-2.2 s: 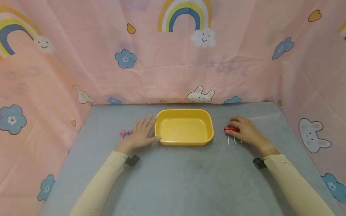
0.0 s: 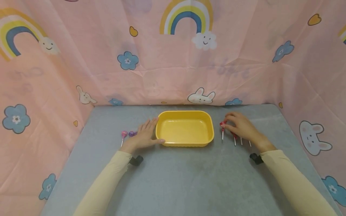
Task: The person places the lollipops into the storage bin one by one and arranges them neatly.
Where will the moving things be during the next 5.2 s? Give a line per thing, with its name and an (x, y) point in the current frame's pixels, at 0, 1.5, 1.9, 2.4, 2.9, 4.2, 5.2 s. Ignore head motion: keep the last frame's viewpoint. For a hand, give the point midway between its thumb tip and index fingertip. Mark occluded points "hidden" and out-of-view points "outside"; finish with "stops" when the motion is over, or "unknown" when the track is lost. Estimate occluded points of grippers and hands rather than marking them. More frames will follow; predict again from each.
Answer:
red lollipop with white stick: (223, 128) (200, 121) (192, 120) (182, 119) (174, 119) (166, 128) (163, 131)
right hand: (227, 125) (203, 118) (196, 116) (186, 115) (178, 115) (171, 124) (169, 127)

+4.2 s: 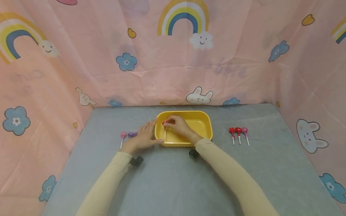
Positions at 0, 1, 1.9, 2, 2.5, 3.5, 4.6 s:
right hand: (169, 124) (168, 128) (167, 128) (167, 128) (167, 128) (168, 128) (180, 122)

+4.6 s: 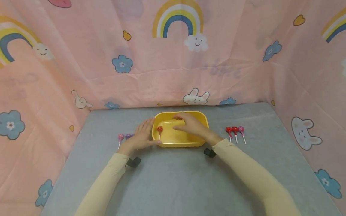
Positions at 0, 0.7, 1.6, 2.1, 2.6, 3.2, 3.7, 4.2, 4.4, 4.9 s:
right hand: (178, 123) (195, 120) (214, 120) (222, 120) (227, 119) (232, 122) (232, 125) (232, 128) stops

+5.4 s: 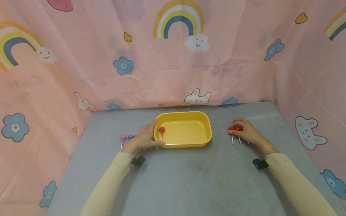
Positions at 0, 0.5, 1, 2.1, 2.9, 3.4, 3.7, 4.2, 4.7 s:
red lollipop with flared wrapper: (231, 133) (231, 133) (231, 132) (228, 128) (222, 126) (217, 124) (213, 123) (209, 123) (204, 122)
right hand: (234, 129) (233, 129) (233, 128) (230, 124) (224, 122) (220, 121) (217, 120) (213, 120) (207, 118)

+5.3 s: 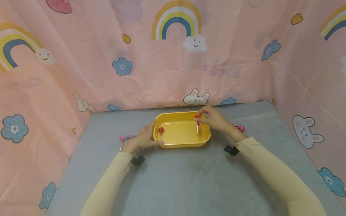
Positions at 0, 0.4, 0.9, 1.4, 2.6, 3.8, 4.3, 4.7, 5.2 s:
red lollipop with flared wrapper: (198, 122) (194, 122) (191, 121) (188, 121) (184, 120) (174, 121) (170, 123) (168, 125) (167, 126)
right hand: (202, 118) (198, 118) (194, 117) (192, 117) (188, 116) (178, 118) (174, 120) (173, 122) (171, 124)

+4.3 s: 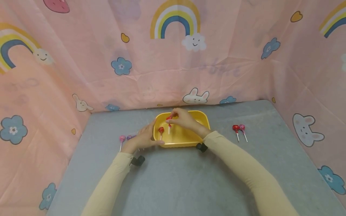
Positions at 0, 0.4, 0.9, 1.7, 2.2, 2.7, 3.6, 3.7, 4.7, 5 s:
red lollipop with flared wrapper: (169, 123) (168, 124) (167, 126) (166, 130) stops
right hand: (173, 120) (172, 121) (171, 123) (171, 125) (171, 126) (171, 128) stops

